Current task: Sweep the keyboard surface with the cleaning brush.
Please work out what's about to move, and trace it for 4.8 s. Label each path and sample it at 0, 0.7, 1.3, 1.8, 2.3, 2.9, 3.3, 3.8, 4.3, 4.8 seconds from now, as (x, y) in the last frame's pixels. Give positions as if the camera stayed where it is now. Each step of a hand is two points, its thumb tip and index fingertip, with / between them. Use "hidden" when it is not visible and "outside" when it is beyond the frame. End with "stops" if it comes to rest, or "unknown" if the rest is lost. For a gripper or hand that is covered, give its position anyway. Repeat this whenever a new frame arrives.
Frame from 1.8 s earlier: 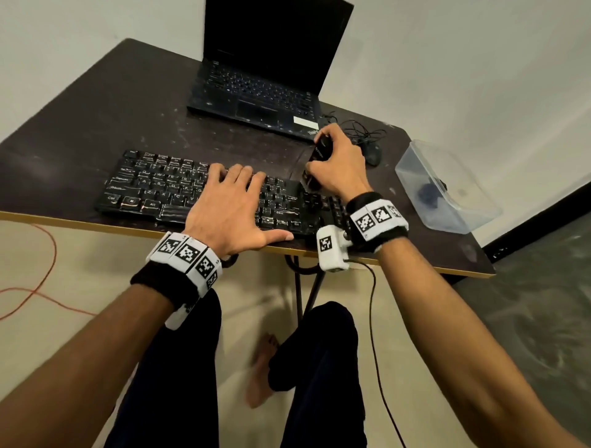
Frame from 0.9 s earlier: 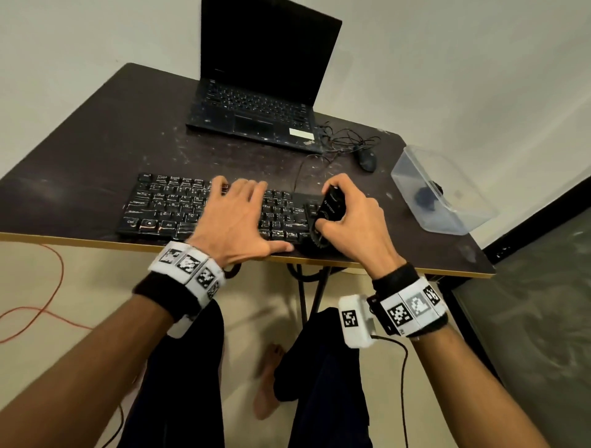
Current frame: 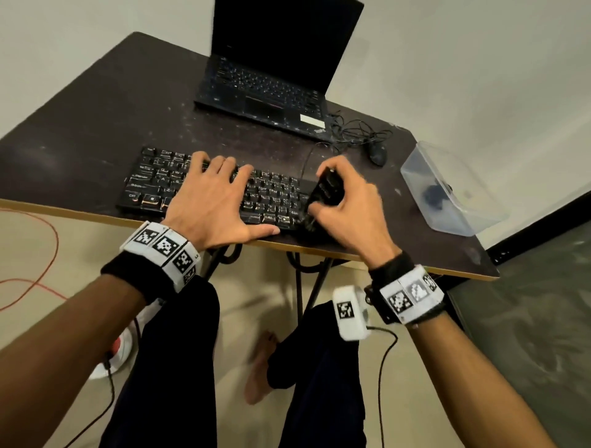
black cleaning brush: (325, 192) (325, 192) (308, 202) (306, 200) (302, 196) (327, 184) (324, 193) (322, 185) (318, 178) (314, 176)
right hand: (315, 205)/(322, 178) (310, 206)/(318, 178) (301, 211)/(307, 182) (298, 211)/(304, 182) (296, 209)/(297, 180) (318, 196)/(327, 167) (312, 205)/(317, 175) (317, 198)/(320, 169) (311, 190)/(311, 160) (306, 189)/(306, 160)

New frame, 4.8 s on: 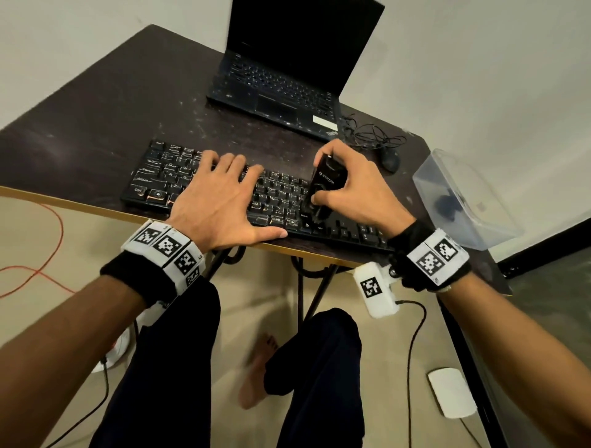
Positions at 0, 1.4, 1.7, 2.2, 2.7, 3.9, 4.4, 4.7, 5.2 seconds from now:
black cleaning brush: (326, 182) (322, 168) (325, 165) (321, 162) (316, 158) (314, 151) (307, 151) (299, 158) (306, 157)
right hand: (317, 195)/(319, 165) (313, 181)/(314, 153) (314, 179)/(316, 152) (313, 176)/(313, 149) (308, 169)/(310, 142) (308, 162)/(311, 137) (302, 164)/(306, 137) (291, 165)/(296, 139) (299, 164)/(302, 142)

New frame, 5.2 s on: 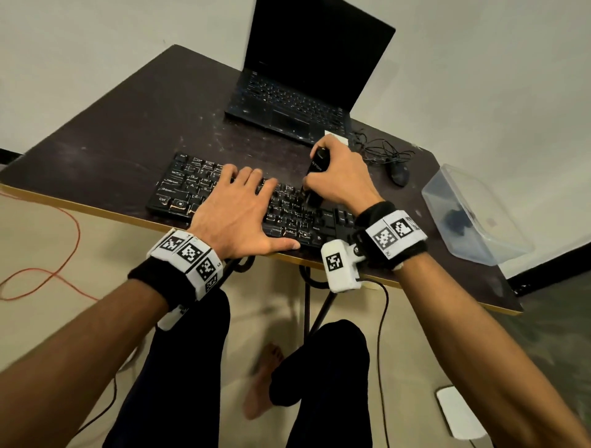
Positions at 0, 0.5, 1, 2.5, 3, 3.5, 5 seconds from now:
black cleaning brush: (317, 168) (313, 168) (306, 164) (330, 190) (328, 191) (330, 180) (333, 198)
right hand: (310, 175)/(313, 154) (306, 179)/(307, 155) (299, 173)/(303, 150) (323, 201)/(325, 175) (319, 201)/(324, 175) (322, 192)/(327, 166) (323, 207)/(330, 177)

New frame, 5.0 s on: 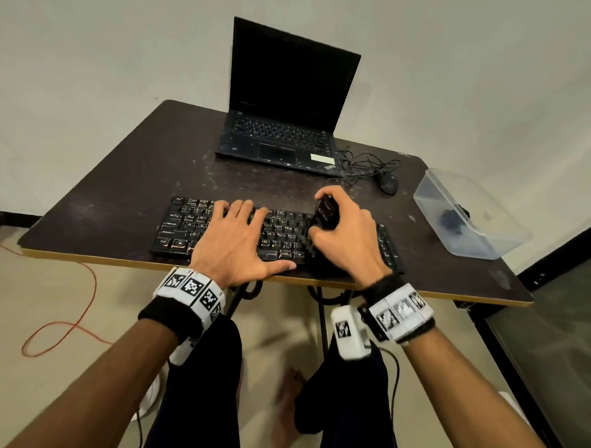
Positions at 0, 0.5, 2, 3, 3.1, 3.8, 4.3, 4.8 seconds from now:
black cleaning brush: (322, 218) (323, 230) (308, 238) (303, 249) (318, 233) (312, 231) (309, 207) (312, 205)
right hand: (314, 228)/(317, 199) (318, 241)/(320, 215) (298, 248)/(304, 220) (296, 256)/(301, 228) (306, 244)/(312, 218) (304, 244)/(308, 217) (300, 219)/(306, 192) (303, 215)/(308, 190)

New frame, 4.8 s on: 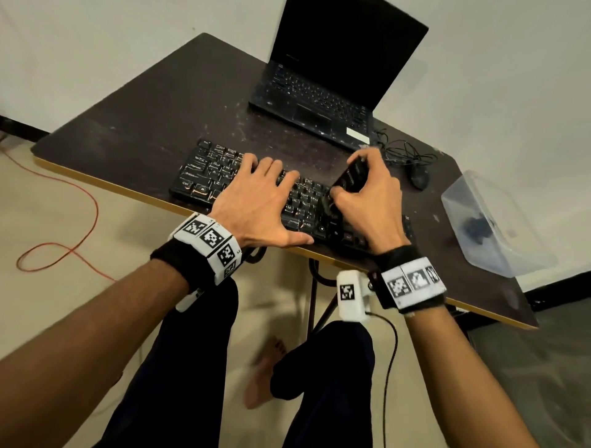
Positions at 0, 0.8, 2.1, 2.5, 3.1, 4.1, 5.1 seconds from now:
black cleaning brush: (348, 180) (335, 182) (332, 174) (339, 199) (339, 196) (325, 194) (329, 197)
left hand: (312, 240)/(286, 176) (313, 238)/(287, 176) (312, 235)/(283, 172) (311, 236)/(284, 172) (311, 236)/(285, 172) (305, 241)/(289, 175) (278, 230)/(260, 163)
right hand: (335, 189)/(348, 164) (326, 193)/(334, 166) (323, 186)/(328, 161) (329, 212)/(336, 184) (327, 205)/(340, 179) (312, 203)/(326, 175) (316, 210)/(326, 182)

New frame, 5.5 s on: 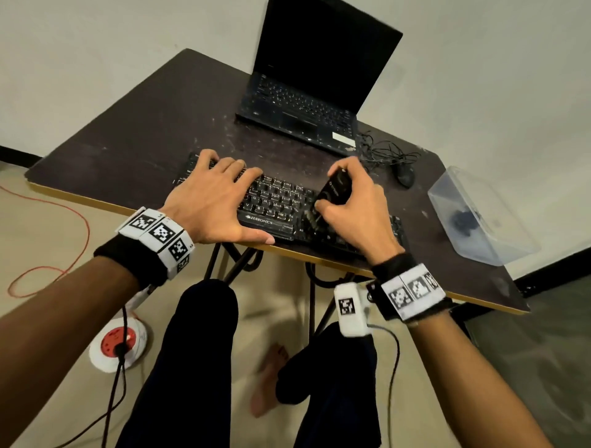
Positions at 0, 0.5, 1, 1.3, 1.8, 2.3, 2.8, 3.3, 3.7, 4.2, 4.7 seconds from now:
black cleaning brush: (332, 191) (321, 201) (326, 176) (322, 179) (316, 170) (312, 169) (310, 159) (314, 159) (311, 162) (319, 161) (310, 162)
right hand: (321, 203)/(329, 176) (313, 212)/(321, 185) (319, 187)/(325, 162) (315, 188)/(321, 163) (309, 179)/(313, 155) (306, 180)/(306, 153) (305, 174)/(305, 148) (307, 168)/(310, 144) (306, 172)/(311, 147) (316, 170)/(321, 147) (305, 170)/(311, 145)

